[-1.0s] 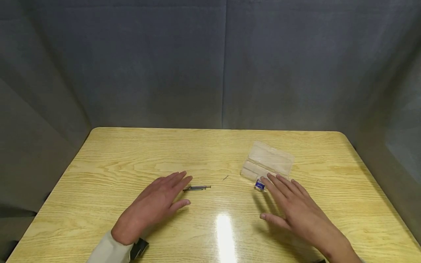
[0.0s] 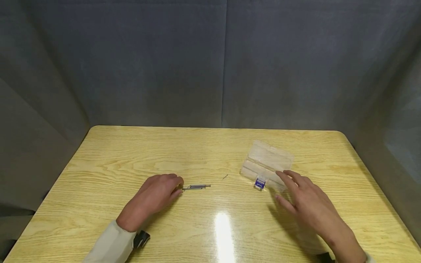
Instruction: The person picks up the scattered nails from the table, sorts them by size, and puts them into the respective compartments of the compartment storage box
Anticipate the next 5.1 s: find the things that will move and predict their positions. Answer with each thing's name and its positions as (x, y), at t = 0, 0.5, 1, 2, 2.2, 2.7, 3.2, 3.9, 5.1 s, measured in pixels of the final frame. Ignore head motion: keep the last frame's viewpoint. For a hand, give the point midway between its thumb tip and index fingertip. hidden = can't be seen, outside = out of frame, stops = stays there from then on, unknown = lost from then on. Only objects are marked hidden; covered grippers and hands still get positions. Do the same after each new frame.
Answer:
long steel nail: (193, 188) (193, 188) (193, 188) (193, 189) (193, 189) (192, 189) (197, 187) (219, 181) (248, 164)
left hand: (184, 188) (185, 188) (185, 187) (183, 186) (183, 186) (181, 187) (186, 186) (203, 178) (237, 161)
right hand: (273, 181) (279, 178) stops

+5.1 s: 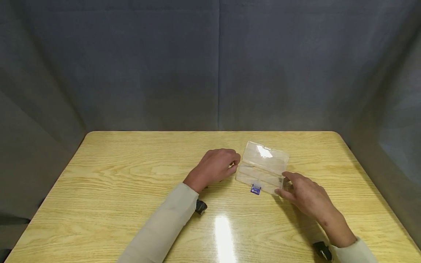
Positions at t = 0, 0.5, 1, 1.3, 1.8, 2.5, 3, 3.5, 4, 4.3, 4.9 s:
long steel nail: (245, 166) (252, 169) stops
left hand: (233, 164) (243, 161) (245, 160) (242, 162) (234, 163) (223, 173) (213, 175) (207, 181) (205, 184) (204, 183) (206, 181)

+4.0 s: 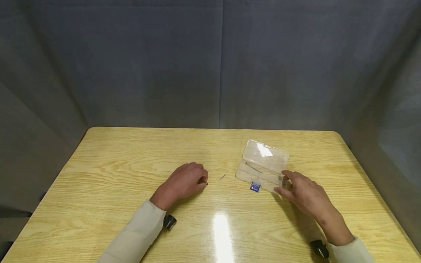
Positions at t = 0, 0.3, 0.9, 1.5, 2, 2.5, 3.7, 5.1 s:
long steel nail: (205, 183) (206, 184) (209, 181) (219, 176) (225, 173) (230, 171) (248, 167) (256, 171)
left hand: (205, 181) (205, 180) (207, 178) (215, 172) (222, 170) (227, 169) (244, 164) (256, 162)

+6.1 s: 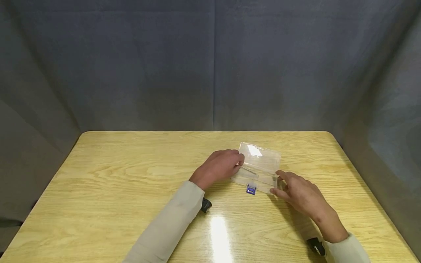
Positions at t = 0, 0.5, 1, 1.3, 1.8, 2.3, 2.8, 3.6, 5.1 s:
left hand: (237, 163) (227, 164) (216, 166) (208, 168) (198, 174) (193, 183) (191, 184) (190, 183) (193, 181)

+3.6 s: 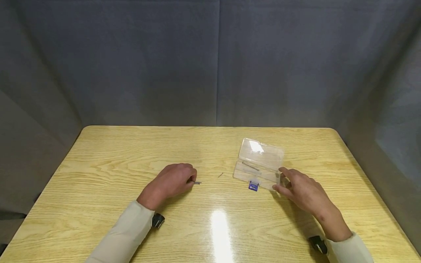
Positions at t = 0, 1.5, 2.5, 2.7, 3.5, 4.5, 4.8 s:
medium steel nail: (195, 182) (200, 180) (212, 176) (214, 175) (223, 173) (242, 171) (245, 172)
left hand: (192, 179) (196, 177) (210, 175) (210, 174) (221, 173) (237, 166) (242, 167)

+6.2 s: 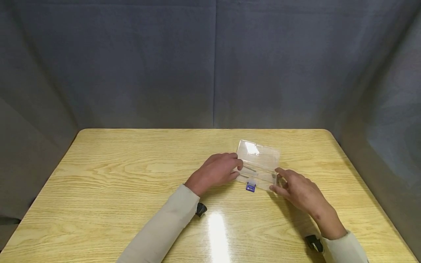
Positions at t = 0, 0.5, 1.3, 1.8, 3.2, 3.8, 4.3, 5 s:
left hand: (237, 169) (230, 170) (213, 173) (204, 176) (197, 183) stops

